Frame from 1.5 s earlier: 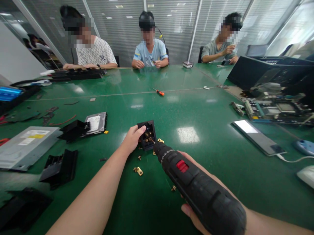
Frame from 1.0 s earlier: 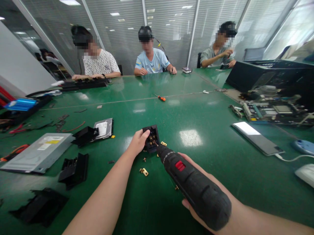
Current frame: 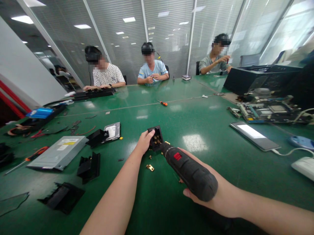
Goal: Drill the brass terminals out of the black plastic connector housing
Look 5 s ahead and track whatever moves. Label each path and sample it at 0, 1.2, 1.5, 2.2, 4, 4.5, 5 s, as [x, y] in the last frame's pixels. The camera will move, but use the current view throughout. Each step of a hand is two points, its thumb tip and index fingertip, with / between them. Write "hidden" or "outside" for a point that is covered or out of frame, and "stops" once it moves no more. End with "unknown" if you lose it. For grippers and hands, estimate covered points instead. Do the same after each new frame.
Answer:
black cordless drill with red switch: [188, 170] [189, 170] [187, 171] [187, 173] [186, 177] [195, 174] [194, 169]
right hand: [185, 196]/[177, 150] [189, 199]/[188, 181] [187, 203]/[188, 183] [186, 205]/[183, 179] [176, 178]/[172, 173] [187, 175]/[181, 169] [185, 199]/[183, 179]

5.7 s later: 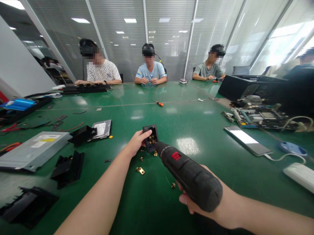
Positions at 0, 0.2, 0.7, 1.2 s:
left hand: [152, 131]/[154, 134] [153, 130]/[156, 133] [147, 127]/[153, 133] [153, 134]/[154, 133]
right hand: [178, 209]/[182, 183] [177, 189]/[180, 179] [189, 207]/[181, 178] [185, 204]/[176, 176]

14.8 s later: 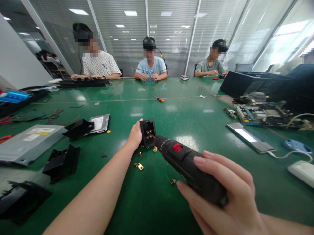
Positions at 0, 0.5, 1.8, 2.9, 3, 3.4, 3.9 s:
black cordless drill with red switch: [189, 166] [190, 167] [188, 166] [194, 162] stops
right hand: [195, 182]/[183, 185] [197, 184]/[186, 186] [201, 190]/[186, 192] [199, 185]/[208, 147] [201, 185]/[209, 148] [211, 190]/[195, 183] [203, 201]/[198, 185]

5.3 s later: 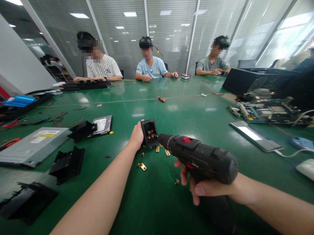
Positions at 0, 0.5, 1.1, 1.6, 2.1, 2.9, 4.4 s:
black cordless drill with red switch: [200, 160] [199, 163] [194, 166] stops
right hand: [196, 195]/[178, 164] [190, 197]/[179, 171] [186, 202]/[189, 198] [184, 204]/[186, 194] [186, 205]/[191, 198] [184, 208]/[178, 186] [186, 206]/[180, 184]

